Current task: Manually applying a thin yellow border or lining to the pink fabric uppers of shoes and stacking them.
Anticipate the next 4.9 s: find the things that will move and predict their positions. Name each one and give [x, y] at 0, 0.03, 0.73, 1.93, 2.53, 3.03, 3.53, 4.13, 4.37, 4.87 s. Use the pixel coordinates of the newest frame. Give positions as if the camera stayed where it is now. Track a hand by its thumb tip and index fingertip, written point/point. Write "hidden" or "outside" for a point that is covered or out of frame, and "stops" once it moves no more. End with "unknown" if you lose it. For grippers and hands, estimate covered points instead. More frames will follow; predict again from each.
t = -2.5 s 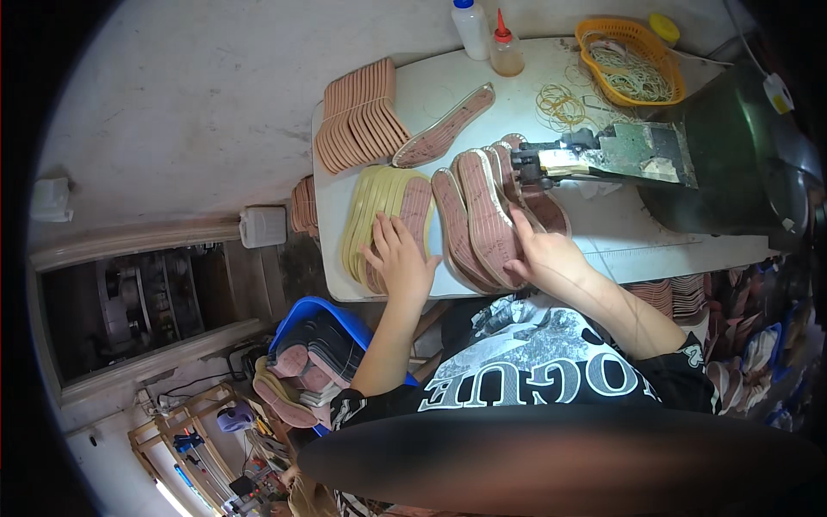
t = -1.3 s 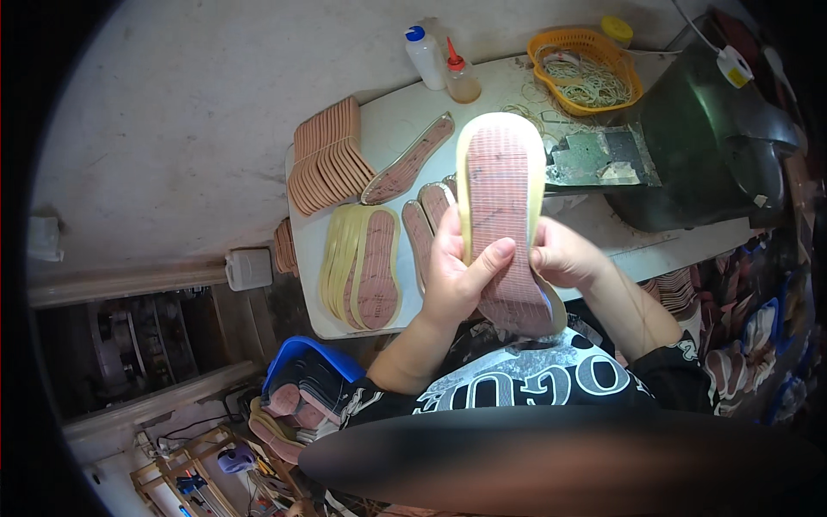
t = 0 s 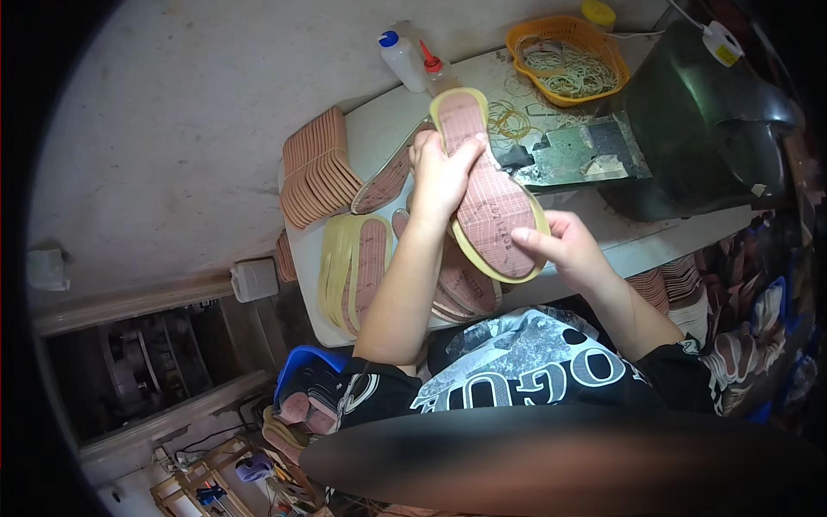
pink insole with yellow border: [482, 187] [482, 187] [468, 189] [492, 236] [496, 212] [487, 185] [475, 183] [440, 209] [433, 226] [508, 234]
left hand: [480, 140]/[467, 139] [481, 140]/[468, 138] [478, 181]/[469, 152] [487, 183]/[472, 222] [481, 184]/[456, 206] [461, 132]/[435, 146] [478, 171]/[479, 143] [472, 189]/[457, 183] [475, 180]/[462, 191] [487, 169]/[472, 208]
right hand: [518, 234]/[505, 237] [517, 240]/[505, 243] [488, 211]/[470, 223] [501, 238]/[495, 243] [516, 293]/[508, 293] [493, 230]/[479, 237] [491, 199]/[473, 210] [498, 179]/[482, 198] [496, 174]/[484, 190] [530, 249]/[524, 259]

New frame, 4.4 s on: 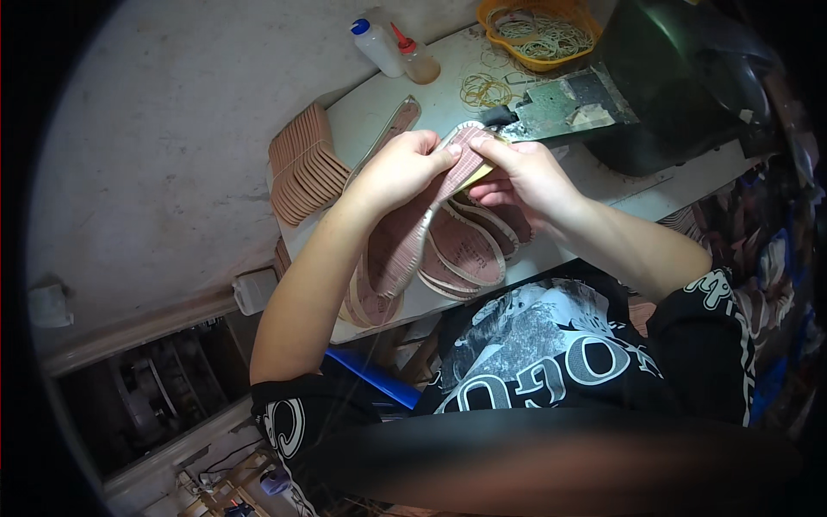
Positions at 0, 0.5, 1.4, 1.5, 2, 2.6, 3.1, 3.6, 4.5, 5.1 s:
pink insole with yellow border: [424, 209] [506, 206] [434, 224] [433, 225] hidden hidden [439, 251] stops
pink insole with yellow border: [367, 292] [367, 292] [367, 292] [367, 292] [440, 208] [464, 208] [457, 180] [472, 157] [444, 161] [426, 196]
left hand: [459, 152]/[448, 167] [469, 138]/[459, 180] [388, 281]/[349, 262] [393, 286]/[354, 265] [415, 244]/[372, 217] [474, 187]/[461, 174] [444, 126]/[436, 124] [460, 104]/[445, 104] [453, 157]/[434, 133] [453, 164]/[426, 179]
right hand: [479, 141]/[469, 160] [525, 214]/[520, 227] [451, 259]/[449, 219] [451, 256]/[447, 212] [461, 268]/[446, 227] [490, 250]/[498, 267] [487, 224]/[472, 230] [504, 229]/[491, 234] [476, 173]/[456, 184] [473, 162]/[460, 178]

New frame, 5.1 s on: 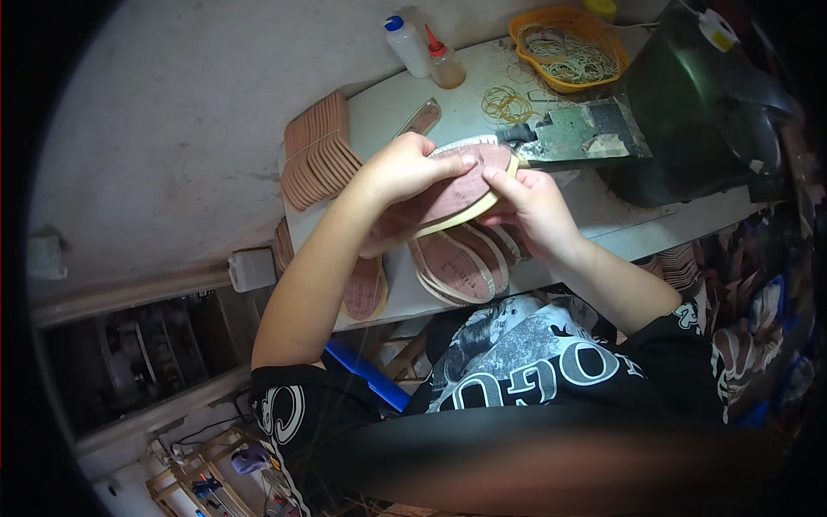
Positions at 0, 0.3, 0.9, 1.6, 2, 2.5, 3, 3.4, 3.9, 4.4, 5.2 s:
pink insole with yellow border: [439, 196] [477, 216] [490, 195] [482, 152] [471, 157] [450, 168] [454, 228] [518, 212] [451, 200] [443, 227] [452, 237]
pink insole with yellow border: [363, 279] [363, 279] [363, 279] [363, 279] [363, 279] [363, 279] [363, 279] [363, 279] [363, 279] [367, 245] [419, 243]
left hand: [469, 170]/[440, 180] [484, 158]/[465, 194] [476, 167]/[460, 187] [458, 106]/[416, 70] [477, 150]/[477, 127] [470, 154]/[451, 154] [474, 158]/[466, 180] [482, 150]/[465, 187] [418, 126]/[429, 150] [384, 283]/[364, 257] [434, 244]/[358, 214]
right hand: [489, 171]/[474, 184] [496, 184]/[485, 191] [501, 185]/[489, 191] [491, 195]/[471, 208] [490, 173]/[469, 187] [499, 157]/[474, 179] [492, 155]/[480, 169] [548, 236]/[533, 239] [462, 214]/[452, 220] [465, 283]/[460, 256] [490, 303]/[467, 252]

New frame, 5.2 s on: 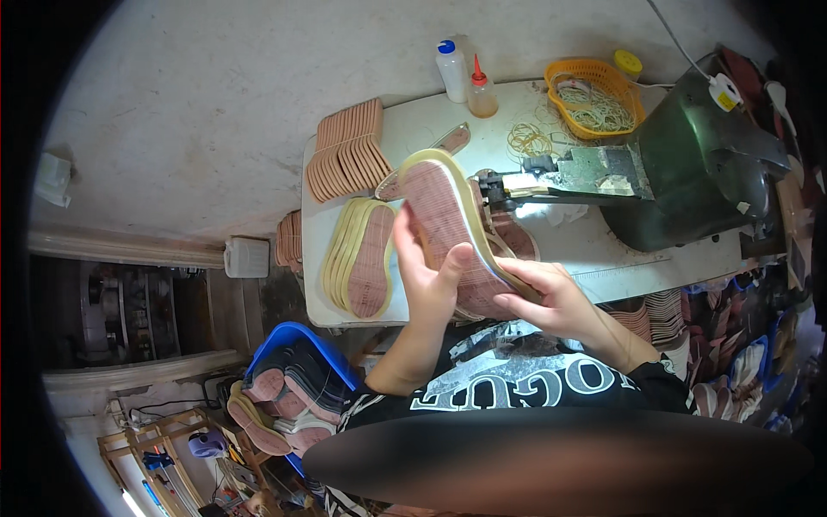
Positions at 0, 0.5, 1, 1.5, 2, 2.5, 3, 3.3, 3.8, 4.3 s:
pink insole with yellow border: [452, 235] [502, 246] [476, 197] [512, 191] [502, 182] [492, 170] [474, 176] [461, 193] [514, 236] [518, 211]
left hand: [463, 241]/[392, 205] [514, 249]/[505, 219] [487, 173]/[476, 162] [509, 152]/[494, 150] [509, 128]/[474, 108] [503, 171]/[490, 149] [496, 168]/[473, 159] [489, 168]/[464, 168] [513, 179]/[497, 213] [517, 191]/[495, 197]
right hand: [501, 308]/[488, 257] [521, 284]/[516, 290] [509, 271]/[500, 258] [538, 236]/[525, 225] [521, 221]/[501, 227] [519, 187]/[492, 199] [520, 181]/[495, 187] [518, 181]/[496, 189] [519, 245]/[514, 250] [533, 261]/[525, 262]

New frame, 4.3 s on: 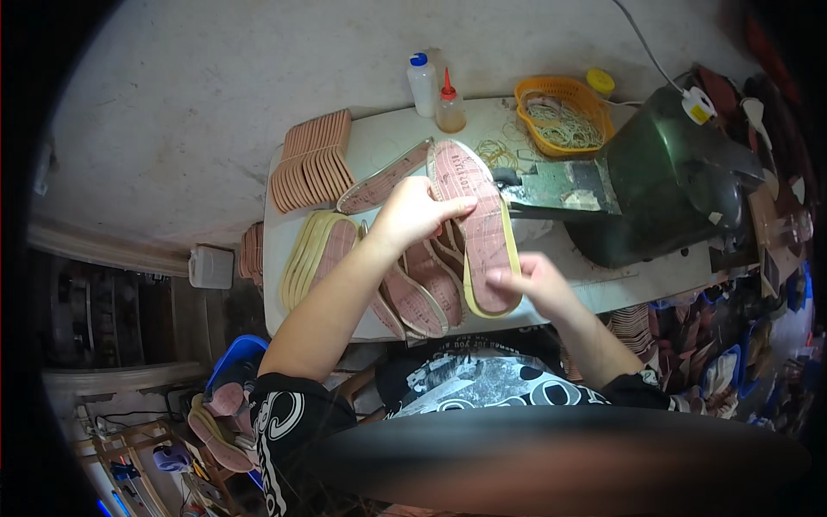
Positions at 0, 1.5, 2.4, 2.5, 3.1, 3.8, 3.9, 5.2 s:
pink insole with yellow border: [478, 226] [442, 211] [496, 237] [495, 234] [447, 250] [405, 281] stops
pink insole with yellow border: [337, 246] [337, 246] [337, 246] [337, 246] [337, 246] [337, 246] [337, 246] [476, 290]
left hand: [477, 205]/[455, 211] [466, 195]/[456, 193] [483, 174]/[450, 204] [481, 167]/[450, 197] [381, 264]/[355, 249] [350, 272]/[335, 255] [347, 276]/[331, 259] [486, 278]/[475, 249]
right hand: [493, 276]/[485, 278] [487, 203]/[458, 213] [517, 253]/[498, 250] [516, 245]/[496, 243] [432, 298]/[429, 260] [557, 344]/[550, 334] [566, 303]/[557, 290] [494, 304]/[478, 299]

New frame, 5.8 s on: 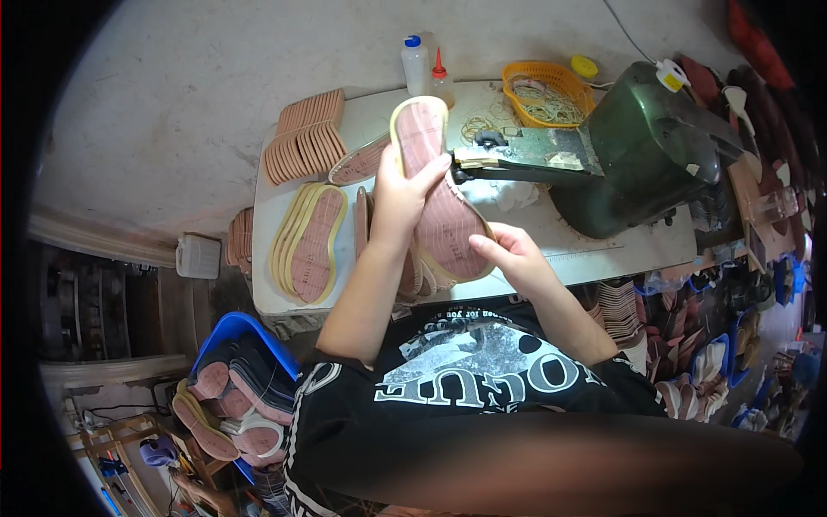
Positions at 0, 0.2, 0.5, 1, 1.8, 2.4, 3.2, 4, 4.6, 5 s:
pink insole with yellow border: [435, 194] [454, 183] [463, 167] [451, 164] [430, 160] [404, 186] [460, 211] [457, 178] [447, 162] [426, 170]
left hand: [439, 158]/[429, 143] [457, 139]/[439, 132] [465, 125]/[437, 121] [459, 103]/[428, 111] [453, 148]/[434, 139] [443, 156]/[416, 163] [457, 173]/[431, 190] [448, 125]/[416, 138] [462, 151]/[454, 140] [450, 153]/[442, 148]
right hand: [474, 244]/[458, 244] [483, 217]/[465, 210] [493, 201]/[477, 193] [468, 190]/[450, 195] [474, 158]/[449, 168] [475, 153]/[459, 166] [476, 190]/[456, 195] [462, 199]/[445, 207] [467, 162]/[444, 169] unknown

